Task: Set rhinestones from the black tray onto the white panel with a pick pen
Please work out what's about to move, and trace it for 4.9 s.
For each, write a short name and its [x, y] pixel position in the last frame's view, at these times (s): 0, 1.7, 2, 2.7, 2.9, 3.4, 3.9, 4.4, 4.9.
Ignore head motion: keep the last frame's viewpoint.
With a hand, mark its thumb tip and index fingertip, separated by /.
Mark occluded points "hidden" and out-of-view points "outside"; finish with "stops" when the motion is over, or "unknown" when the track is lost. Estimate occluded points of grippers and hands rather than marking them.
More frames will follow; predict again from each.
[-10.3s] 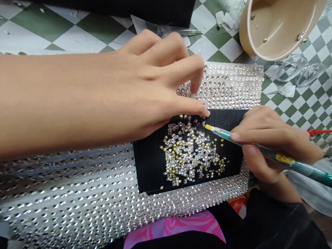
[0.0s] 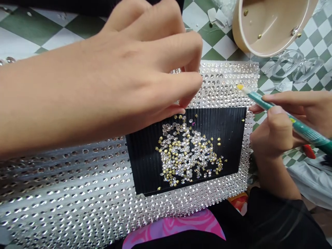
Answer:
green pick pen with yellow tip: [288, 119] hidden hidden [302, 115] [286, 113] [290, 109] [270, 121] [275, 123] [254, 136]

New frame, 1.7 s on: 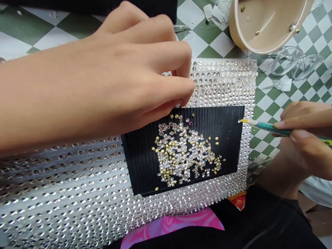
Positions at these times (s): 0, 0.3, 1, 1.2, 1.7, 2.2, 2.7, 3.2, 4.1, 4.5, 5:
green pick pen with yellow tip: hidden hidden [300, 113] [285, 111] [289, 107] [269, 120] [273, 121] [253, 135] [296, 155] [307, 154] [302, 127]

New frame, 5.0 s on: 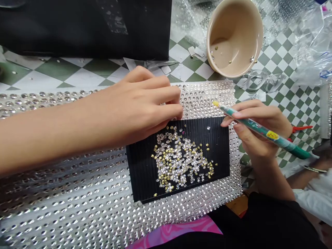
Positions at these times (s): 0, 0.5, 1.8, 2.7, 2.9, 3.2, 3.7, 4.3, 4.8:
green pick pen with yellow tip: [262, 131] [269, 129] [275, 109] [249, 142] [240, 145] [238, 143] [271, 112] [264, 108] [248, 147]
right hand: [228, 126]/[235, 117] [229, 126]/[230, 121] [241, 98]/[239, 101] [203, 135]/[200, 135] [196, 139]/[195, 137] [195, 138]/[194, 136] [236, 103]/[236, 99] [231, 96]/[226, 99] [202, 140]/[195, 148]

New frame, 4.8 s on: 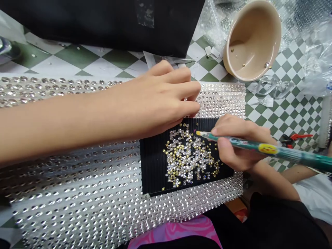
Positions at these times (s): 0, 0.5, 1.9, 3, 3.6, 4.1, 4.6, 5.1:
green pick pen with yellow tip: [264, 148] [256, 151] [259, 144] [280, 116] [273, 99] [269, 132] [249, 144] [277, 100]
right hand: [214, 139]/[210, 145] [208, 140]/[205, 150] [209, 137]/[208, 142] [251, 101]/[246, 102] [239, 84]/[240, 94] [227, 125]/[225, 119] [203, 139]/[199, 138] [245, 88]/[245, 87]

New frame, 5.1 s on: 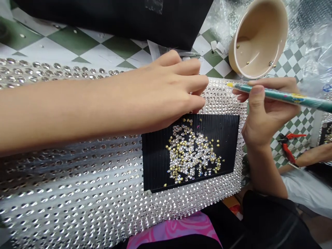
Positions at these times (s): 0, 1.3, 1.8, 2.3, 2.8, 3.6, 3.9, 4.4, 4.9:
green pick pen with yellow tip: [284, 97] [268, 135] [278, 81] [284, 91] [253, 136] [275, 88] [273, 128] [267, 129] [274, 80]
left hand: [191, 105]/[184, 112] [183, 100]/[185, 112] [177, 99]/[184, 112] stops
right hand: [252, 84]/[252, 83] [224, 125]/[219, 126] [237, 73]/[232, 82] [246, 87]/[238, 92] [202, 128]/[196, 141] [231, 75]/[229, 88] [220, 119]/[216, 124] [218, 118]/[213, 126] [231, 72]/[229, 81]

